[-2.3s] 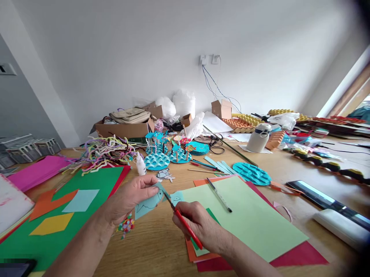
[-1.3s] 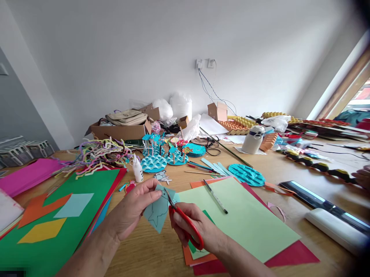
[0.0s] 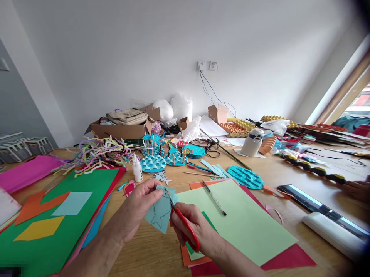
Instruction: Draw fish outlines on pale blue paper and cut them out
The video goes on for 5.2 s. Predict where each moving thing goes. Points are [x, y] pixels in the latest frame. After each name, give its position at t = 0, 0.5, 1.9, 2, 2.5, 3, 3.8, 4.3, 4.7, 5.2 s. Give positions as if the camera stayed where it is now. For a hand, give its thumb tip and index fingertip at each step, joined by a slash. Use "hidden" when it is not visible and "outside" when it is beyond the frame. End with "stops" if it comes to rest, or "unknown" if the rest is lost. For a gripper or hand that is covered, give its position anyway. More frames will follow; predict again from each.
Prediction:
red-handled scissors: [181, 218] [180, 219] [180, 221] [180, 221] [175, 223] [174, 190] [181, 176] [181, 182] [170, 220] [171, 219]
pale blue paper with fish outline: [160, 209] [159, 211] [161, 212] [161, 212] [141, 207] [145, 221] [148, 182] [143, 180] [138, 179] [143, 181]
left hand: [168, 189]/[165, 194] [167, 190]/[164, 194] [168, 191]/[165, 196] [168, 192]/[165, 196] [156, 190]/[151, 194] [158, 209]/[158, 198] [166, 182]/[160, 195] [158, 183]/[152, 191] [156, 179]/[153, 185] [160, 183]/[158, 186]
right hand: [168, 211]/[174, 227] [168, 212]/[173, 229] [169, 216]/[177, 229] [169, 215]/[177, 229] [163, 215]/[171, 233] [162, 206]/[168, 197] [165, 179]/[173, 176] [165, 188]/[172, 185] [162, 215]/[167, 228] [164, 213]/[166, 227]

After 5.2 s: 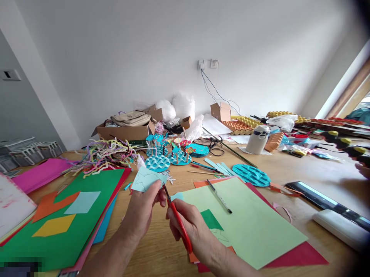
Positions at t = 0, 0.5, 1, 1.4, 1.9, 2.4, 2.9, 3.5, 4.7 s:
left hand: [164, 181]/[163, 184] [165, 182]/[164, 185] [166, 182]/[164, 185] [165, 182]/[164, 187] [166, 182]/[164, 187] [166, 181]/[165, 186] [164, 182]/[162, 186] [166, 183]/[164, 189] [165, 184]/[162, 192]

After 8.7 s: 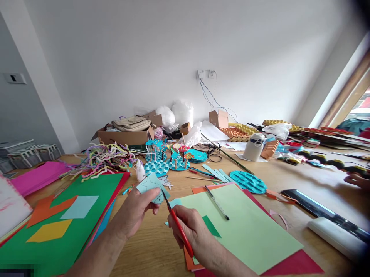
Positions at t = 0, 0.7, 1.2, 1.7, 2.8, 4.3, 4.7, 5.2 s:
pale blue paper with fish outline: [151, 186] [152, 186] [155, 188] [156, 189] [158, 190] [154, 188] stops
left hand: [163, 189]/[157, 198] [163, 188]/[158, 197] [165, 189]/[163, 197] [167, 189]/[164, 198] [168, 190]/[166, 198] [165, 189]/[161, 199] [164, 187]/[159, 194] [164, 188]/[159, 194]

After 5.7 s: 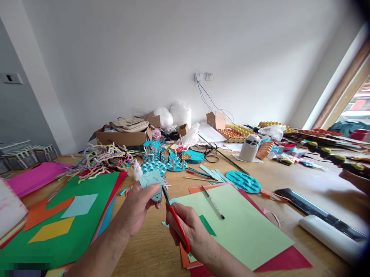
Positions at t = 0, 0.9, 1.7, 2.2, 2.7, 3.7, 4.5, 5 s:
left hand: [163, 184]/[160, 190] [164, 186]/[162, 190] [163, 184]/[161, 189] [164, 185]/[159, 189] [163, 186]/[158, 191] [162, 187]/[158, 193] [165, 187]/[157, 198] [164, 188]/[159, 195]

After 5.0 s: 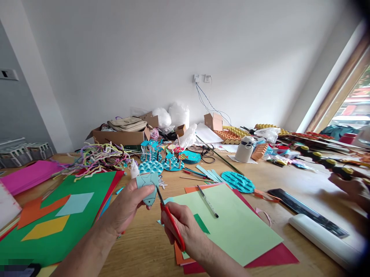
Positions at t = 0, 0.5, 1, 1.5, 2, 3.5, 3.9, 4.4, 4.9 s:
left hand: [159, 185]/[154, 192] [156, 184]/[149, 193] [156, 185]/[149, 194] [155, 184]/[146, 195] [156, 185]/[148, 194] [159, 185]/[153, 195] stops

